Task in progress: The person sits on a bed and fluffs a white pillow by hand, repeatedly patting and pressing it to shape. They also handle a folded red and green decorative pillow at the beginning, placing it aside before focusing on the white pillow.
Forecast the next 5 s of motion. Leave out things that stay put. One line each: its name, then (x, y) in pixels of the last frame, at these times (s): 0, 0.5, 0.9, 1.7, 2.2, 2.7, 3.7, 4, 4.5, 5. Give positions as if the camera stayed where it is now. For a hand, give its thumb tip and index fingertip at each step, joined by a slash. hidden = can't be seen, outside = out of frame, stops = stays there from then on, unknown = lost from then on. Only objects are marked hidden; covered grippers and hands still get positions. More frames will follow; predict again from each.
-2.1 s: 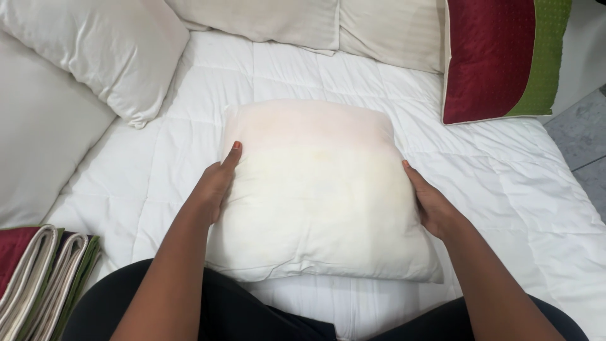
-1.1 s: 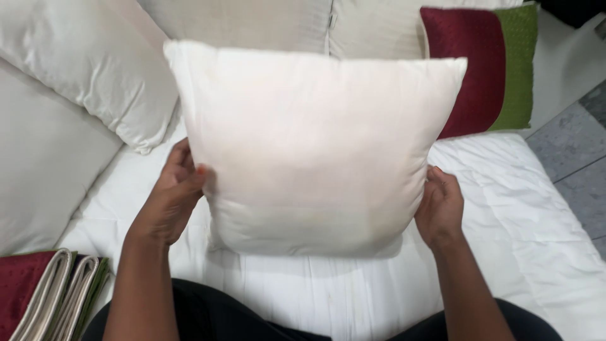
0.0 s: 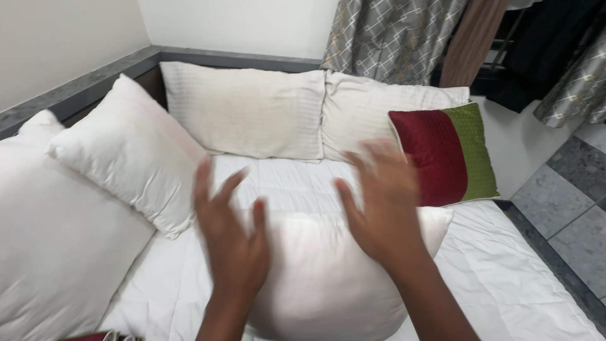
white square pillow: (322, 270) (313, 270) (315, 275) (317, 274) (312, 261) (313, 263) (315, 283) stops
left hand: (260, 199)/(240, 173) (282, 224)/(276, 215) (239, 220)/(237, 211) (266, 236)/(267, 219) (314, 231)/(305, 192) (283, 242)/(270, 209) (288, 247)/(279, 237) (256, 237)/(248, 235) (307, 245)/(300, 224) (243, 230)/(240, 234)
right hand: (339, 182)/(349, 155) (335, 214)/(335, 220) (383, 209)/(388, 216) (370, 227)/(364, 222) (321, 240)/(318, 212) (350, 232)/(347, 217) (347, 237)/(343, 234) (380, 232)/(378, 231) (318, 249)/(318, 231) (378, 233)/(375, 229)

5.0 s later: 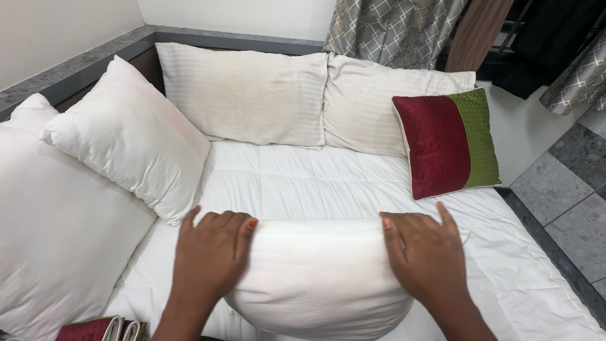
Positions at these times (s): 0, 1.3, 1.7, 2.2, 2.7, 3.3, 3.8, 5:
left hand: (251, 219)/(247, 222) (279, 222)/(270, 194) (293, 245)/(289, 222) (258, 221)/(248, 201) (272, 241)/(269, 217) (310, 233)/(305, 190) (277, 245)/(268, 217) (265, 265)/(263, 223)
right hand: (389, 223)/(385, 218) (352, 224)/(359, 198) (345, 247)/(344, 222) (376, 231)/(379, 207) (373, 241)/(369, 218) (326, 242)/(328, 211) (388, 235)/(382, 221) (430, 278)/(462, 239)

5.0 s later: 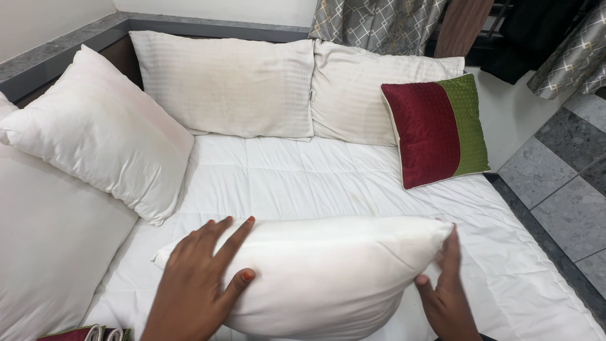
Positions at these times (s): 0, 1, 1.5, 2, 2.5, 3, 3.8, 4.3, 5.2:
white square pillow: (308, 272) (320, 268) (335, 277) (327, 276) (327, 276) (320, 274) (327, 267) (335, 262) (340, 271)
left hand: (248, 263)/(246, 218) (197, 263)/(212, 257) (370, 257)/(341, 200) (267, 241)/(252, 228) (336, 237)/(328, 205) (270, 243)/(258, 225) (298, 246)/(291, 214) (289, 212)/(270, 178) (274, 219)/(261, 197)
right hand: (419, 268)/(451, 227) (337, 233)/(352, 224) (322, 258)/(322, 224) (386, 238)/(377, 225) (312, 261)/(311, 229) (384, 238)/(378, 221) (375, 236)/(373, 218) (424, 210)/(423, 193) (442, 216)/(437, 201)

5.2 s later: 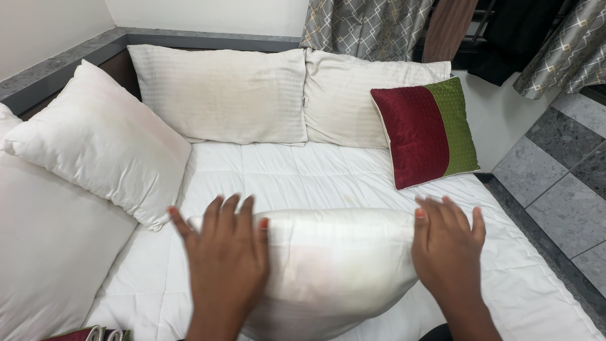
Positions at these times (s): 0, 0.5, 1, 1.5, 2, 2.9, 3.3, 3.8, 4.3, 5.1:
white square pillow: (327, 268) (317, 274) (320, 272) (315, 275) (323, 279) (312, 276) (303, 275) (256, 257) (288, 261) (287, 261)
left hand: (262, 220)/(250, 200) (273, 235)/(260, 222) (278, 221)/(261, 187) (249, 245)/(243, 226) (325, 247)/(311, 208) (335, 260)/(312, 211) (305, 260)/(280, 221) (176, 229)/(177, 242) (193, 278)/(203, 276) (297, 219)/(283, 200)
right hand: (422, 213)/(419, 200) (373, 227)/(365, 216) (374, 214)/(376, 192) (383, 225)/(372, 221) (317, 246)/(313, 218) (325, 257)/(325, 218) (373, 245)/(383, 209) (365, 275)/(370, 271) (370, 218)/(375, 215) (291, 234)/(291, 201)

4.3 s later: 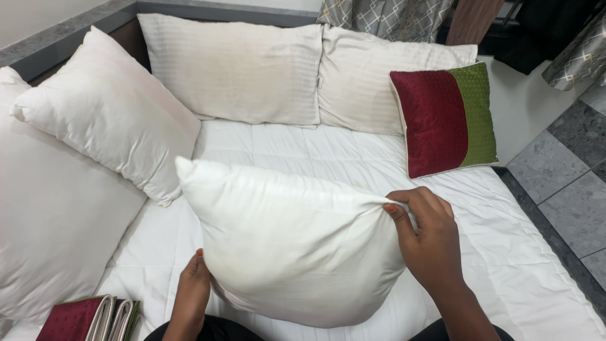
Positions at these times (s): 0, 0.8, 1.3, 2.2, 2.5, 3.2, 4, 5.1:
white square pillow: (298, 242) (301, 242) (301, 252) (315, 244) (320, 250) (327, 264) (327, 251) (328, 246)
left hand: (203, 254)/(213, 253) (313, 201)/(299, 181) (274, 196)/(260, 196) (330, 201)/(314, 168) (280, 200)/(269, 197) (339, 248)/(334, 208) (299, 205)/(319, 175) (324, 203)/(305, 160)
right hand: (387, 204)/(392, 202) (306, 216)/(307, 183) (359, 218)/(361, 210) (318, 195)/(322, 177) (371, 191)/(375, 202) (338, 237)/(337, 217) (371, 205)/(375, 182) (355, 200)/(359, 174)

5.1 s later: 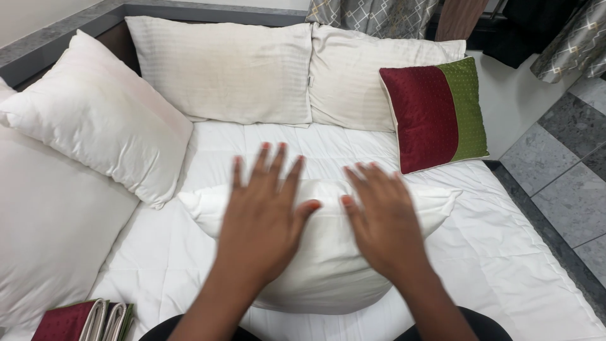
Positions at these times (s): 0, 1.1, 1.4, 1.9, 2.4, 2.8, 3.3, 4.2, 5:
white square pillow: (320, 242) (304, 242) (317, 262) (313, 252) (315, 241) (312, 238) (315, 233) (298, 186) (294, 215)
left hand: (315, 200)/(294, 158) (220, 199)/(214, 182) (329, 235)/(320, 188) (278, 218)/(274, 205) (289, 193)/(285, 187) (316, 211)/(294, 187) (311, 208)/(293, 184) (189, 190)/(200, 207) (204, 185)/(185, 160)
right hand: (347, 196)/(350, 170) (388, 200)/(396, 188) (320, 224)/(320, 194) (357, 210)/(362, 198) (371, 198)/(376, 179) (315, 201)/(319, 182) (339, 197)/(345, 187) (361, 196)/(373, 162) (381, 225)/(384, 168)

